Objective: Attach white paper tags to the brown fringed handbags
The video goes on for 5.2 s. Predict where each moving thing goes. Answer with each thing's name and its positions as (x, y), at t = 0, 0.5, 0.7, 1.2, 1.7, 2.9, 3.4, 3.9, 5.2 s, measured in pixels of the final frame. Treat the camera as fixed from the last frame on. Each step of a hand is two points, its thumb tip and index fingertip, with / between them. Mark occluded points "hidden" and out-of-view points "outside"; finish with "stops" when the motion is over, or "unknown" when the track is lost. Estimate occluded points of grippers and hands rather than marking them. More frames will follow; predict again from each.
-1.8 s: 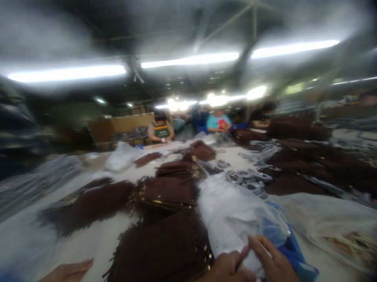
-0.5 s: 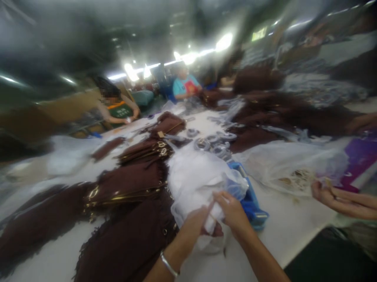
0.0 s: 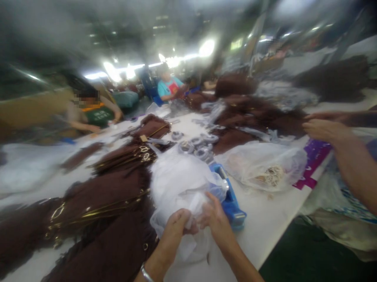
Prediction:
clear plastic bag of white papers: (185, 192) (183, 190) (183, 189) (178, 189) (183, 194) stops
small bundle of white paper tags: (194, 215) (192, 196) (192, 190) stops
thin rubber band: hidden hidden hidden hidden (266, 192) (247, 194) (253, 197) hidden (252, 187)
left hand: (192, 209)/(196, 220) (197, 186)/(197, 193) (206, 208)/(201, 199) (192, 203)/(194, 205) (198, 218)/(200, 210) (236, 196)/(237, 199) (249, 197)/(249, 195) (238, 194)/(239, 195) (241, 187)/(243, 191)
right hand: (205, 204)/(206, 194) (220, 233)/(219, 220) (209, 230)/(205, 218) (272, 231)/(265, 223) (277, 198)/(274, 197) (261, 201)/(255, 201) unknown

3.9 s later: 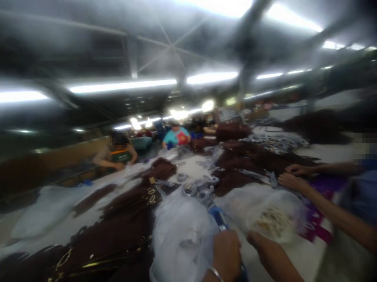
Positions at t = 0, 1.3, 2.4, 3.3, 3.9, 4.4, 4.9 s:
thin rubber band: hidden (249, 233) (232, 221) hidden hidden hidden hidden
left hand: (237, 241)/(239, 244) (234, 230)/(238, 236) (220, 222)/(223, 221) outside unknown
right hand: (257, 243)/(250, 244) (266, 244)/(256, 244) (243, 227)/(241, 226) unknown

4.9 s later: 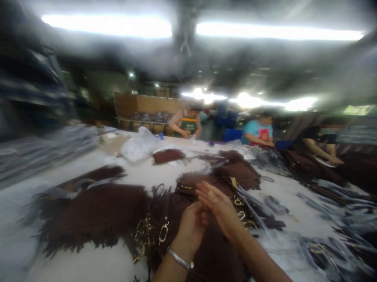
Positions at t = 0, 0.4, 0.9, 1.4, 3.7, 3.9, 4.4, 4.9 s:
stack of white paper tags: hidden hidden hidden hidden (208, 156) (208, 154) (204, 161) (205, 173)
right hand: (209, 192)/(204, 183) (214, 158)/(210, 158) (213, 143)/(216, 144) (212, 144)/(212, 145) (209, 156)/(207, 157) (210, 157)/(207, 157) (207, 165)/(205, 163) (202, 178)/(199, 167)

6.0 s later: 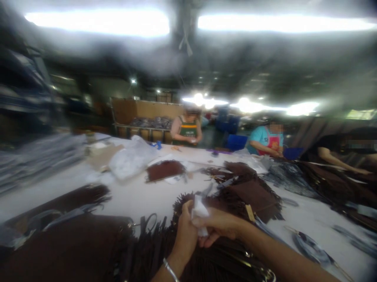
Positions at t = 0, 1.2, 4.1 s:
stack of white paper tags: (200, 214) (198, 220) outside
left hand: (201, 215)/(198, 208) (200, 215)/(199, 218) outside
right hand: (195, 223)/(192, 227) (202, 218)/(204, 223) outside

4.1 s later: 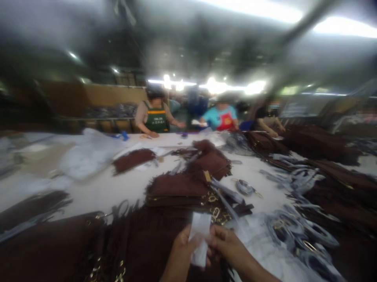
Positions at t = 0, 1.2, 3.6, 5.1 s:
clear plastic bag of white papers: (262, 252) (262, 252) (262, 252) outside
stack of white paper tags: (200, 239) outside hidden hidden
left hand: (203, 234)/(207, 235) outside unknown
right hand: (207, 236)/(211, 245) outside unknown

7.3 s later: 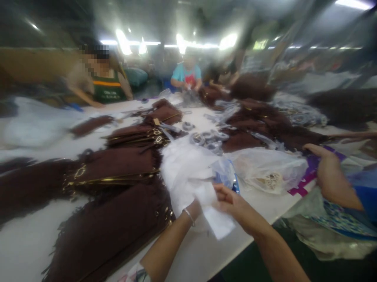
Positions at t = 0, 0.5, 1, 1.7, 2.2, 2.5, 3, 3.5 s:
clear plastic bag of white papers: hidden hidden (194, 180) (193, 193) (193, 193) (193, 193) (193, 193) (193, 177)

